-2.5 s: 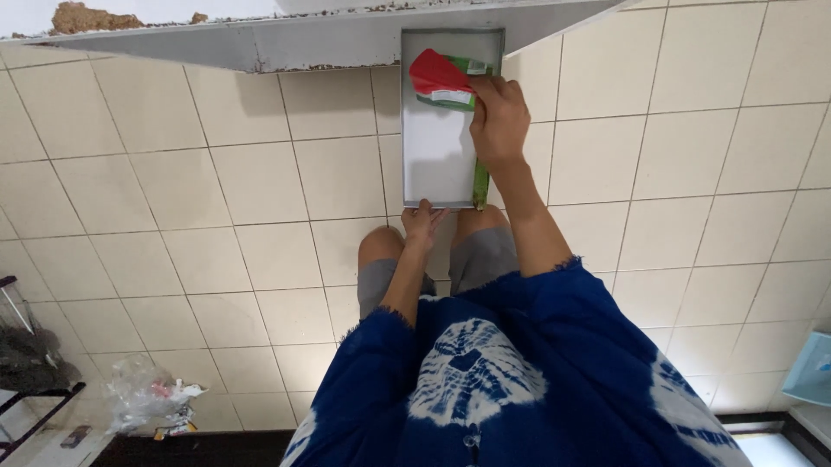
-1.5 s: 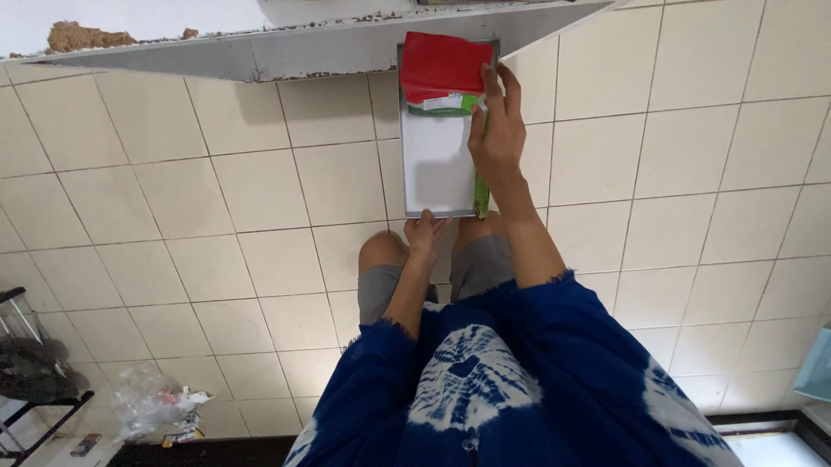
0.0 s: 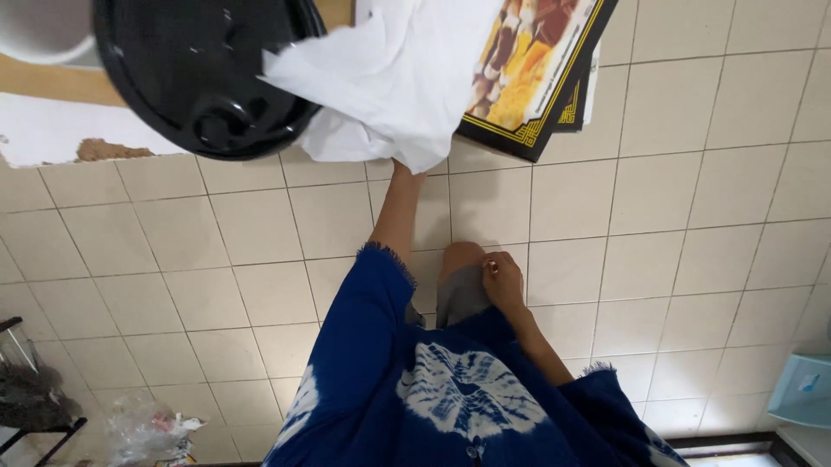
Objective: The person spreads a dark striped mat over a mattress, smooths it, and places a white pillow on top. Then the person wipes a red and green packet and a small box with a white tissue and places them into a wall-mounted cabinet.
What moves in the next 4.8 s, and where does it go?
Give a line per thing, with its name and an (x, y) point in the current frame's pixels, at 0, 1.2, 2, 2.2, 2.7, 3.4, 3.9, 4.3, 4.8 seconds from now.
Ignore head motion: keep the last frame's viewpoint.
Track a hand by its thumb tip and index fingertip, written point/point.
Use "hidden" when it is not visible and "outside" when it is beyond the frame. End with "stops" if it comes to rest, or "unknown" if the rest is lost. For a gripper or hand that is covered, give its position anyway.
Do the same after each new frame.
small red and yellow box with black edges: (535, 71) (535, 71) (535, 71) (535, 71) (535, 71) outside (506, 81) (493, 18) (519, 85)
white tissue: (390, 80) (390, 80) (390, 80) (390, 80) (390, 80) (390, 80) (423, 17) outside outside
left hand: (417, 117)/(414, 114) (119, 457)/(143, 453) unknown
right hand: (486, 265)/(483, 260) (470, 278)/(472, 273) (514, 258)/(512, 252) (556, 246)/(554, 239) (690, 167)/(688, 148) outside outside outside outside

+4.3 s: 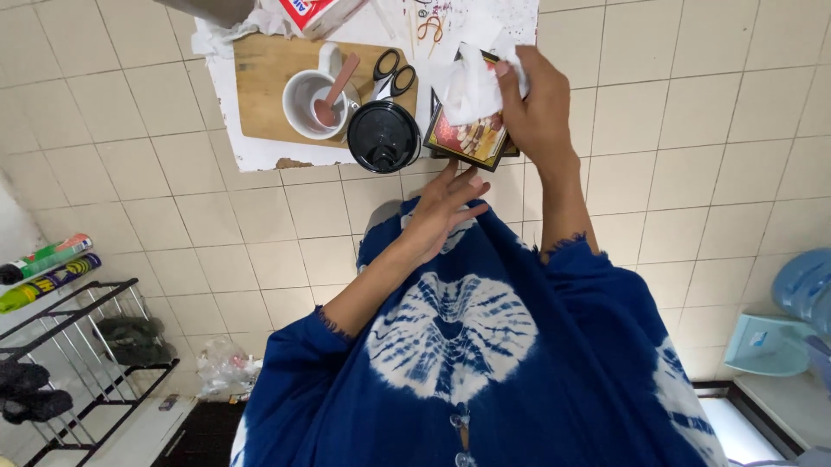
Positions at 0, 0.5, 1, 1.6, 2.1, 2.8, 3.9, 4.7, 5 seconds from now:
small red and yellow box with black edges: (473, 127) (484, 146) (512, 140) (491, 205) (458, 224) (432, 251) (511, 195) (525, 242) (523, 208)
white tissue: (475, 86) (500, 113) (474, 162) (511, 145) (561, 152) (500, 187) (476, 192) (565, 199) (606, 196)
left hand: (478, 181)/(466, 152) (489, 187)/(461, 170) (498, 192)/(462, 149) (464, 244)/(455, 188) (427, 248)/(416, 185) (407, 280)/(394, 224) (474, 211)/(477, 185) (504, 237)/(503, 200) (494, 217)/(485, 180)
right hand: (505, 63)/(504, 66) (540, 98)/(537, 101) (500, 172)/(497, 133) (521, 154)/(519, 154) (563, 172)/(557, 161) (515, 222)/(505, 214) (478, 254)/(489, 214) (571, 227)/(563, 212) (586, 237)/(573, 212)

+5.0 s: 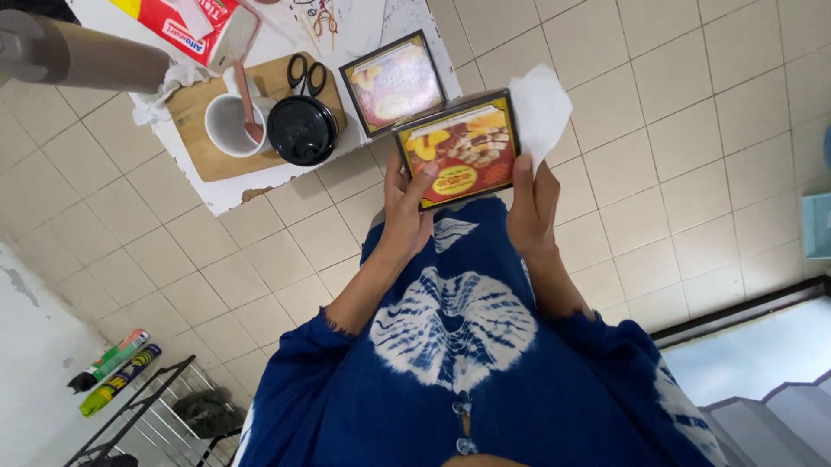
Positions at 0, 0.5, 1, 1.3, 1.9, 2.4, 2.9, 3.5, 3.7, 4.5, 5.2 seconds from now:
small red and yellow box with black edges: (460, 153) (486, 210) (470, 159) (482, 170) (461, 172) (506, 138) (435, 220) (369, 240) (355, 249) (411, 240) (392, 181)
white tissue: (540, 112) (448, 138) (527, 102) (461, 89) (501, 90) (482, 139) (444, 198) (365, 245) (392, 212) (438, 179) (503, 161)
left hand: (432, 171)/(418, 142) (456, 199)/(459, 168) (438, 180)/(428, 153) (439, 181)/(439, 168) (447, 163)/(438, 146) (467, 147)/(473, 148) (388, 223)/(414, 201) (314, 267)/(355, 227) (304, 261)/(350, 229) (364, 228)/(392, 218) (339, 206)/(367, 183)
right hand: (515, 152)/(507, 138) (524, 190)/(506, 175) (531, 130)/(513, 137) (526, 123)/(494, 123) (481, 157)/(477, 110) (509, 197)/(497, 164) (462, 234)/(452, 212) (383, 304)/(356, 278) (413, 271)/(385, 252) (453, 168)/(427, 165) (488, 209)/(490, 185)

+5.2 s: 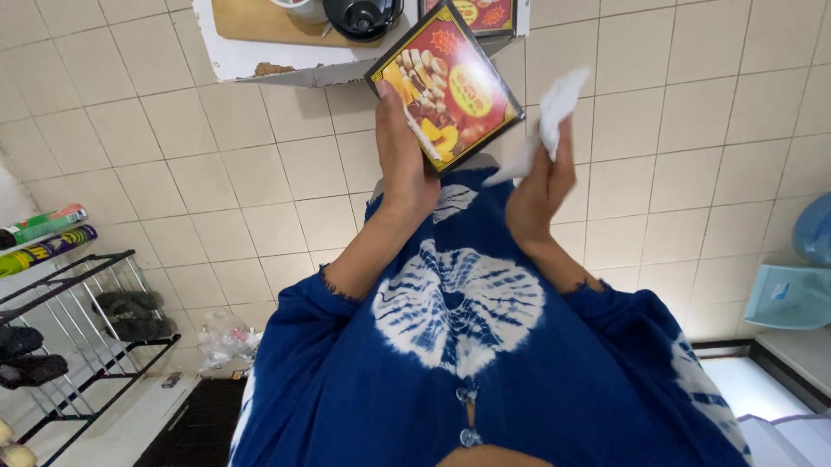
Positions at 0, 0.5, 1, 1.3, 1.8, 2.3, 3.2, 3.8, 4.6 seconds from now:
grey drawer tray: (439, 61) (439, 61) (439, 61) (439, 61) (439, 61) (439, 61) (439, 73) (444, 98) (442, 99)
small red and yellow box with black edges: (445, 88) (447, 125) (412, 170) (415, 169) (460, 145) (466, 124) (446, 105) (442, 100) (438, 94)
white tissue: (554, 114) (553, 125) (523, 70) (503, 34) stops
left hand: (386, 90)/(412, 87) (415, 128)/(409, 122) (379, 167)/(385, 169) (382, 160)/(398, 158) (424, 125)/(434, 131) (427, 73)/(431, 85) (429, 133)/(434, 135) (437, 156)/(440, 165) (436, 155)/(438, 164)
right hand: (533, 151)/(542, 127) (552, 142)/(545, 136) unknown

